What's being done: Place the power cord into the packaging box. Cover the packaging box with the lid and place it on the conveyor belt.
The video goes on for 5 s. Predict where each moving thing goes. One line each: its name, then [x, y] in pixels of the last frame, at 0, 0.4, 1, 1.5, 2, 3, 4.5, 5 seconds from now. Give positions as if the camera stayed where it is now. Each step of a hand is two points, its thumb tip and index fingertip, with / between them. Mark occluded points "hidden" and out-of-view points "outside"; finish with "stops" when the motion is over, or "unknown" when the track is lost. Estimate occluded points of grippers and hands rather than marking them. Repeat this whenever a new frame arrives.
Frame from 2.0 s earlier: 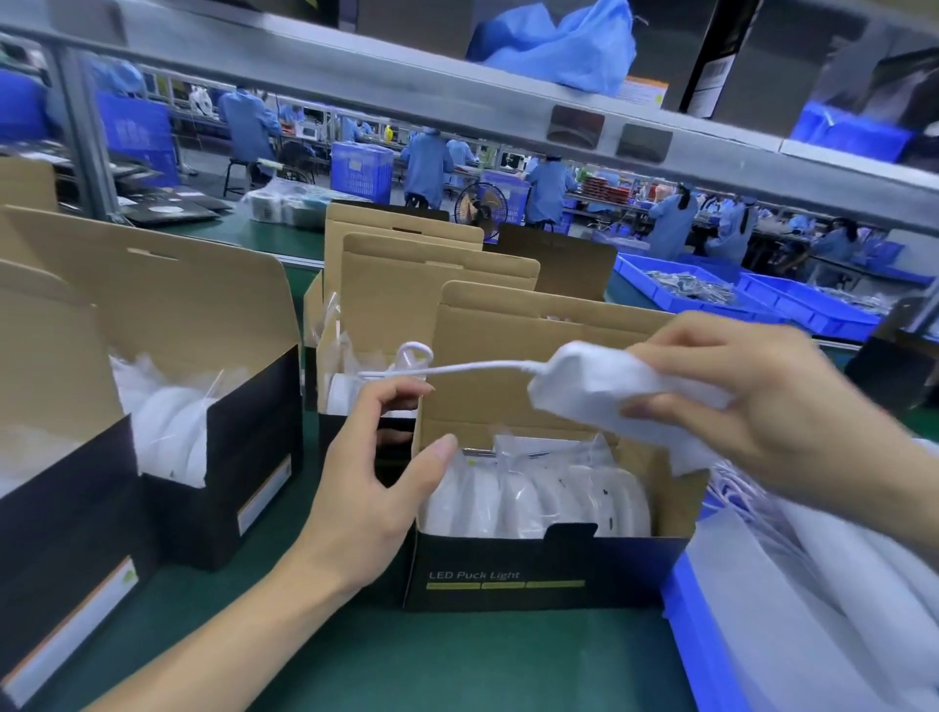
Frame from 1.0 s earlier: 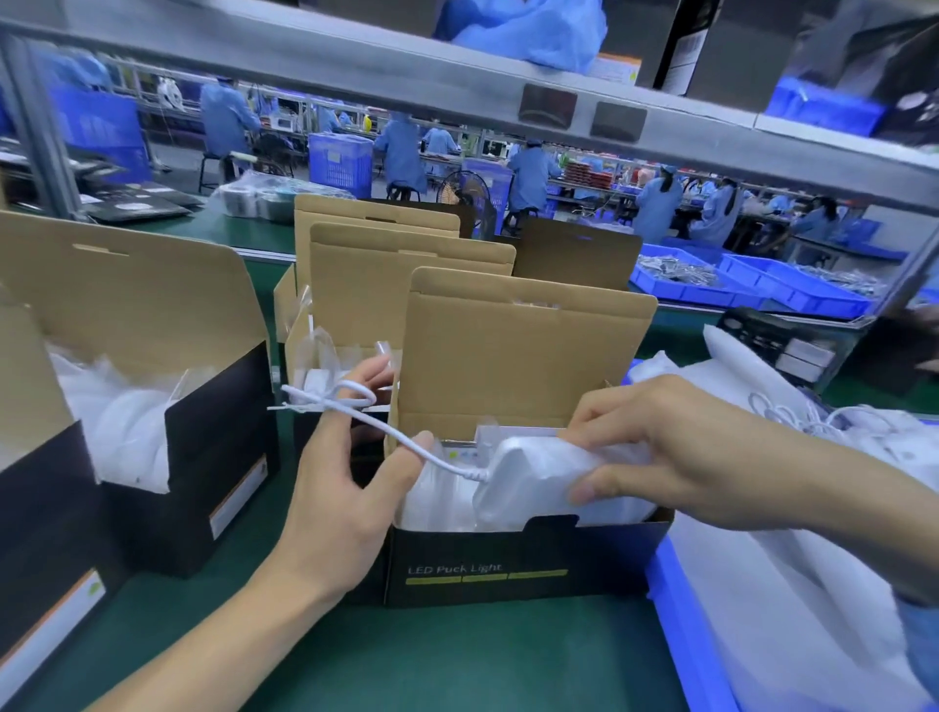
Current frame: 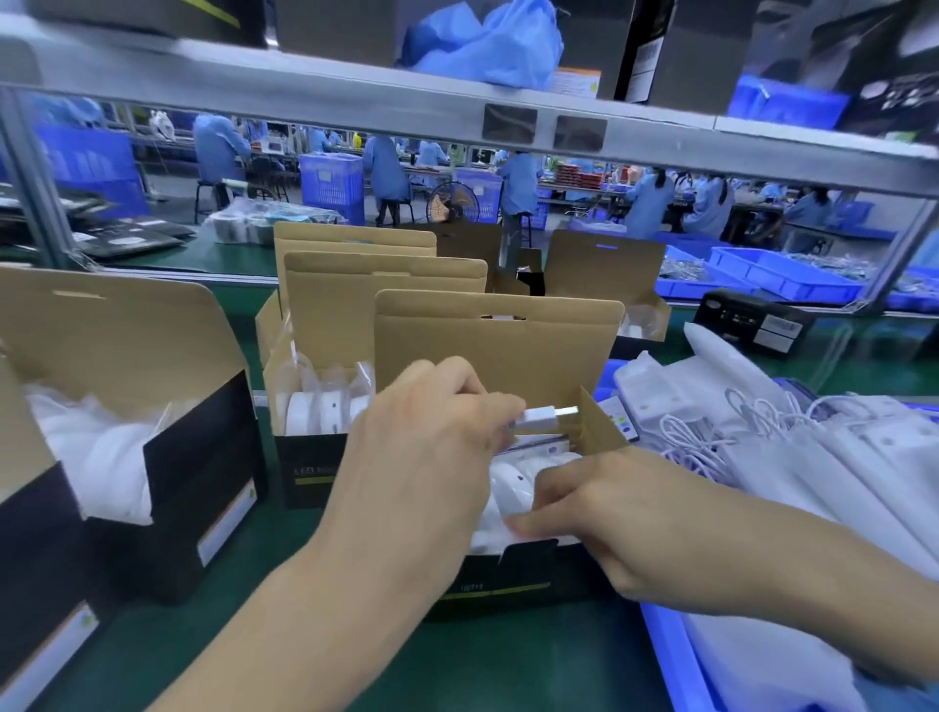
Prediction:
white wrapped power cord unit: [514, 506] [507, 499] [547, 513] [526, 529] [526, 529] [526, 529] hidden hidden
black LED puck light box: [499, 492] [499, 492] [499, 487] [491, 494] [500, 502] [502, 522] [489, 528] [480, 526]
left hand: [479, 457]/[504, 433] [440, 517]/[482, 478] [444, 520]/[486, 482] [487, 582]/[492, 556] [431, 501]/[419, 431] [445, 499]/[413, 437] [423, 525]/[459, 473] unknown
right hand: [583, 527]/[499, 537] [575, 553]/[508, 538] [587, 424]/[572, 402] [551, 505]/[546, 463] [550, 496]/[532, 467] [574, 428]/[546, 425] [569, 529]/[521, 447] [525, 551]/[500, 482]

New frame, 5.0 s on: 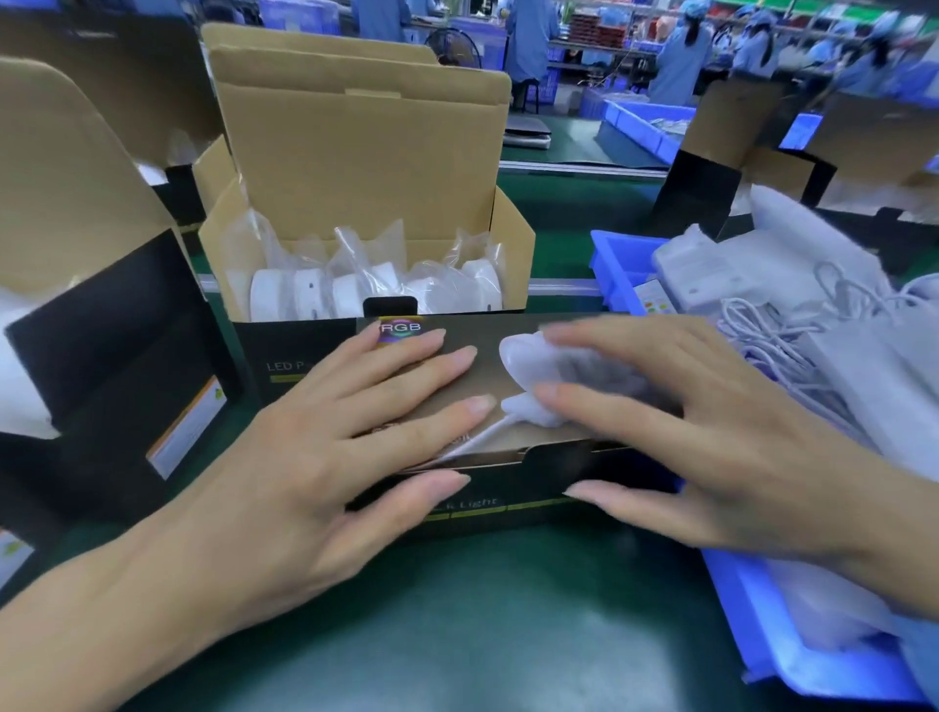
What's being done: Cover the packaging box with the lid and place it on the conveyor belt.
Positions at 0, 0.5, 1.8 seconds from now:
right hand: [566, 463]/[533, 378] [559, 433]/[565, 415] [558, 415]/[559, 406]

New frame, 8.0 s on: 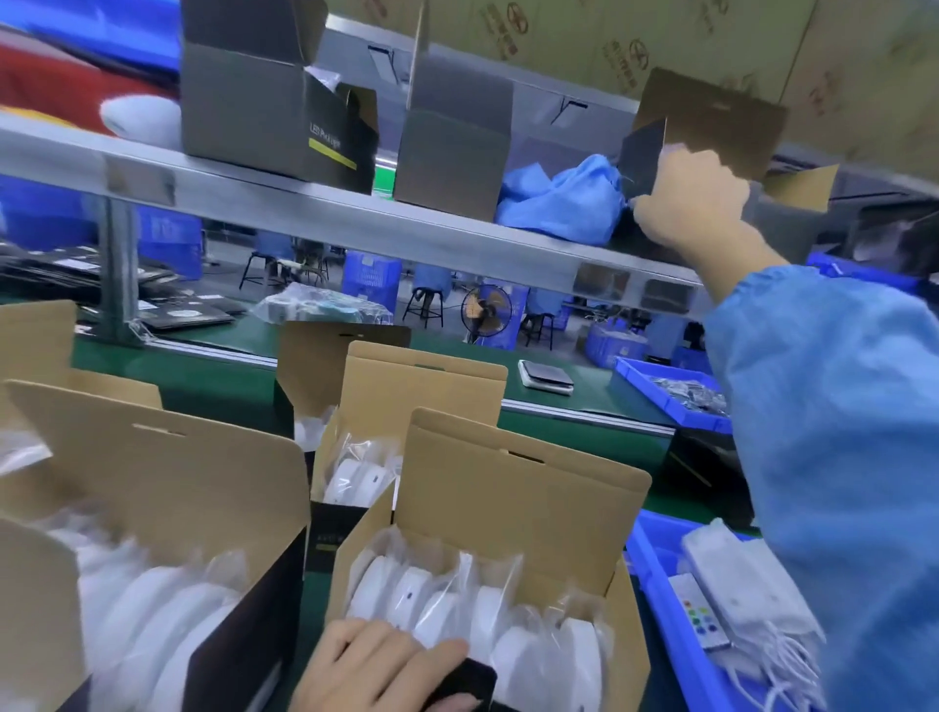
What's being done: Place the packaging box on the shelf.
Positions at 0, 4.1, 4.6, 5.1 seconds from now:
black LED puck light box: [491, 602] hidden hidden [497, 685]

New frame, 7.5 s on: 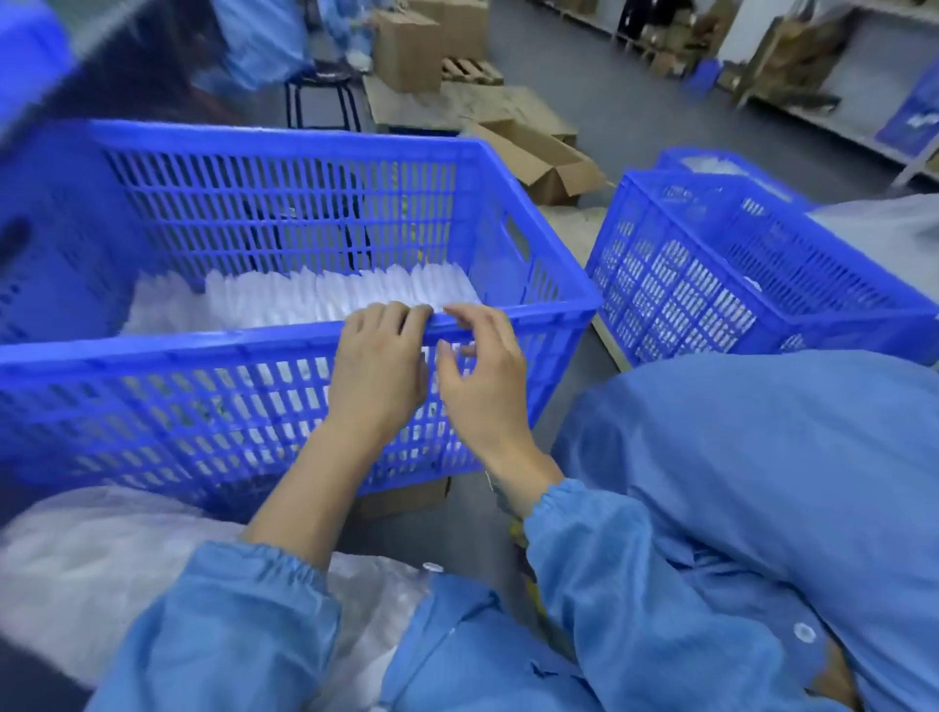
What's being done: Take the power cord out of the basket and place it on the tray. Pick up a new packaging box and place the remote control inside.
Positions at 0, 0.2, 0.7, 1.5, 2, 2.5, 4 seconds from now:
left hand: [410, 359]/[413, 318] [402, 347]/[404, 323] [47, 307]/[40, 270] outside unknown
right hand: [448, 345]/[444, 311] [419, 295]/[415, 263] [151, 239]/[126, 179] unknown

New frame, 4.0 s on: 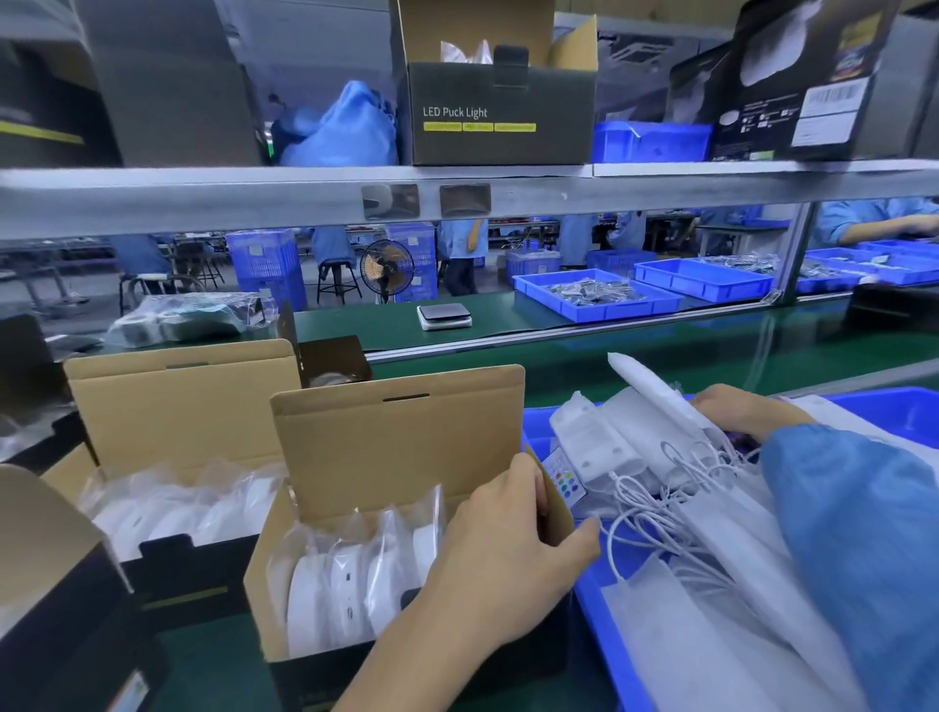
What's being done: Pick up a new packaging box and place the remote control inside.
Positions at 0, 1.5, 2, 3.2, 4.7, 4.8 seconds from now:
black LED puck light box: [408, 558] [420, 557] [427, 561] [427, 555] [432, 546] [433, 545]
small bagged remote control: hidden hidden hidden [563, 377] [463, 518] [462, 527]
left hand: [600, 516]/[547, 518] [291, 516]/[291, 466] [281, 522]/[295, 472] [281, 521]/[302, 474] [281, 520]/[295, 466] [288, 518]/[295, 465]
right hand: [684, 417]/[696, 434] [370, 528]/[345, 549] [551, 255]/[539, 269] [599, 355]/[589, 360] [446, 489]/[436, 503] [456, 402]/[446, 408]

